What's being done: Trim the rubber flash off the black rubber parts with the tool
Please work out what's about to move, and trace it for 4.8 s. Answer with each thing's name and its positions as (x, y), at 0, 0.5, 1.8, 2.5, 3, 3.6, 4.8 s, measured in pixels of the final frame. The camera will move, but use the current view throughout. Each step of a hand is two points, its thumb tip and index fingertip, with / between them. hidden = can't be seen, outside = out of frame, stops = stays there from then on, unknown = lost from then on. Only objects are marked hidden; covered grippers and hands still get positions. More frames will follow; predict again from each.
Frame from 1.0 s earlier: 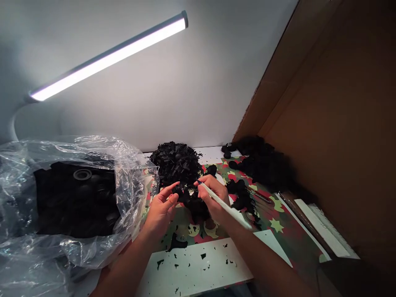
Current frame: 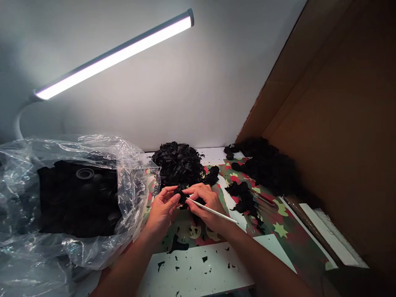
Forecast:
white trimming tool: (212, 211) (214, 195) (208, 215) (204, 234) (182, 219) (175, 232) (221, 210)
left hand: (181, 195)/(177, 189) (183, 199)/(182, 192) (183, 202)/(176, 194) (175, 194)/(176, 186) (184, 201)/(187, 193) (184, 191)/(182, 197) (182, 191)/(181, 189)
right hand: (189, 200)/(190, 205) (209, 180)/(205, 182) (195, 192)/(192, 199) (189, 200)/(181, 196) (193, 199)/(189, 205) (187, 203)/(186, 214) (194, 198)/(195, 200)

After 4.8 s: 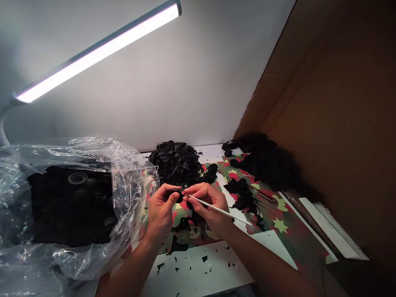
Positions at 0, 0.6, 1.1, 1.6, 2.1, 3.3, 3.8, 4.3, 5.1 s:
white trimming tool: (219, 210) (215, 224) (216, 203) (220, 194) (219, 189) (213, 192) (218, 200) (213, 207) (216, 195)
small black rubber part: (179, 196) (180, 199) (179, 193) (184, 195) (187, 196) hidden hidden hidden hidden
sheet of black rubber parts with flash: (198, 213) (198, 213) (198, 213) (198, 213) (198, 213) (201, 213) (192, 201) (191, 203) (190, 200)
left hand: (179, 192)/(178, 190) (181, 192)/(177, 194) (175, 194)/(178, 180) (181, 198)/(180, 188) (189, 203)/(182, 192) (197, 206)/(193, 205) (181, 191)/(175, 202) (188, 198)/(177, 192) (178, 188)/(177, 197)
right hand: (191, 199)/(192, 201) (191, 200)/(187, 206) (199, 189)/(195, 195) (192, 192)/(193, 204) (193, 190)/(195, 197) (203, 194)/(204, 201) (195, 191)/(195, 192) (193, 196)/(194, 200) (200, 188)/(200, 194)

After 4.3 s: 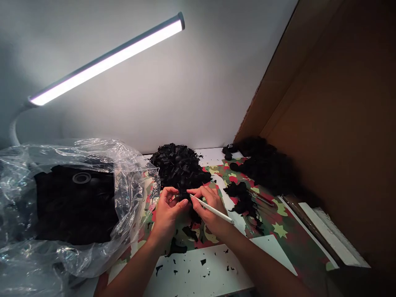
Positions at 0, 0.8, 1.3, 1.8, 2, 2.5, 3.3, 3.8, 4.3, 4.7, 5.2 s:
white trimming tool: (212, 210) (216, 197) (213, 198) (212, 204) (212, 207) (218, 189) (213, 197) (218, 198) (208, 213) (224, 186) (213, 209)
sheet of black rubber parts with flash: (191, 205) (189, 202) (191, 209) (189, 206) (189, 204) (191, 196) (186, 205) (189, 204) (188, 205) (194, 204) (186, 210)
left hand: (188, 200)/(177, 193) (178, 189)/(177, 199) (186, 193)/(184, 200) (185, 195)/(178, 192) (188, 199)/(176, 186) (180, 194)/(176, 186) (182, 188)/(178, 190) (186, 192)/(179, 190) (187, 194)/(179, 193) (176, 196)/(174, 186) (172, 188)/(181, 187)
right hand: (193, 198)/(193, 202) (200, 191)/(199, 196) (196, 193)/(196, 198) (195, 194)/(197, 201) (194, 197)/(193, 201) (213, 181)/(212, 186) (193, 190)/(192, 195) (196, 188)/(196, 195) (193, 194)/(188, 194) (216, 183)/(213, 186) (188, 197)/(189, 205)

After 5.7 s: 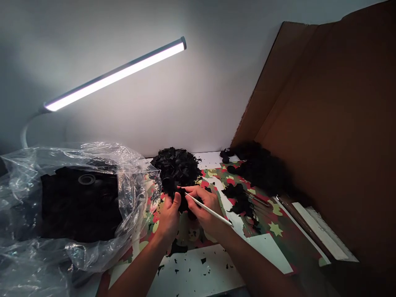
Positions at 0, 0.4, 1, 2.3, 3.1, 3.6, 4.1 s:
white trimming tool: (209, 210) (197, 209) (218, 202) (210, 181) (180, 209) (187, 219) (176, 237)
small black rubber part: (178, 193) (178, 196) (174, 190) (173, 187) (178, 194) (182, 200) (180, 209)
sheet of black rubber parts with flash: (187, 205) (187, 205) (188, 207) (200, 207) (200, 207) hidden hidden
left hand: (176, 192)/(179, 184) (175, 189)/(181, 184) (174, 185)/(176, 182) (175, 190)/(171, 182) (182, 197)/(184, 186) (184, 194)/(186, 195) (176, 170)/(177, 172)
right hand: (188, 197)/(187, 203) (195, 194)/(190, 199) (194, 189)/(194, 196) (211, 184)/(211, 187) (185, 194)/(187, 202) (185, 199)/(191, 206) (181, 207)/(185, 213)

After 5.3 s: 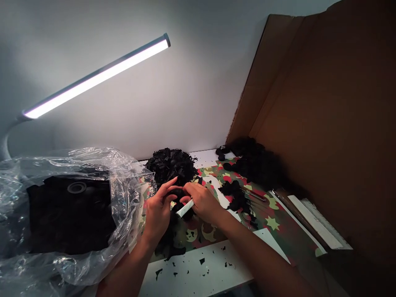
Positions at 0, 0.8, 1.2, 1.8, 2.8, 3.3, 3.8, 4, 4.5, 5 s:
white trimming tool: (186, 208) (174, 230) (177, 228) (190, 211) (200, 189) (194, 206) (188, 214) (184, 210) (203, 186) (206, 184)
small black rubber part: (178, 195) (176, 205) (177, 200) (181, 200) (179, 195) (177, 199) (178, 202) (178, 200) (179, 194) (180, 196)
left hand: (174, 194)/(175, 179) (178, 193)/(179, 195) (178, 191)/(179, 193) (187, 198)/(188, 190) (182, 200)/(179, 189) (178, 199)/(179, 194) (179, 201)/(181, 198) (178, 201)/(181, 198) (179, 199)/(177, 189) (180, 200)/(177, 190)
right hand: (182, 196)/(185, 198) (183, 205)/(180, 214) (182, 201)/(184, 213) (186, 194)/(190, 204) (183, 191)/(186, 199) (183, 198)/(177, 194) (186, 198)/(182, 204) (188, 195)/(186, 200) (189, 188)/(186, 192) (187, 191)/(191, 197)

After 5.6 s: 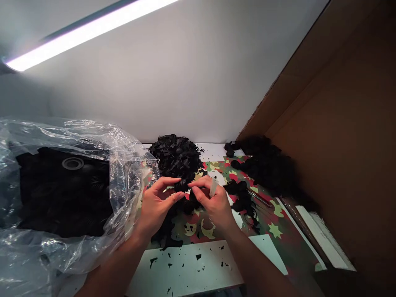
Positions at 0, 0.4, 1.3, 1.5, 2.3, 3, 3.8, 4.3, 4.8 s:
white trimming tool: (213, 187) (208, 185) (211, 193) (205, 190) (211, 181) (206, 192) (223, 212) (219, 210) (214, 207)
left hand: (182, 192)/(179, 181) (185, 196)/(186, 189) (183, 191)/(180, 177) (186, 194)/(182, 180) (188, 197)/(188, 186) (178, 190)/(175, 184) (182, 192)/(179, 189) stops
right hand: (194, 187)/(189, 188) (190, 192)/(188, 195) (197, 187)/(192, 187) (188, 191)/(188, 195) (194, 187)/(199, 198) (186, 194)/(189, 203) (192, 196)/(193, 202) (190, 195)/(190, 201) (194, 188)/(192, 194)

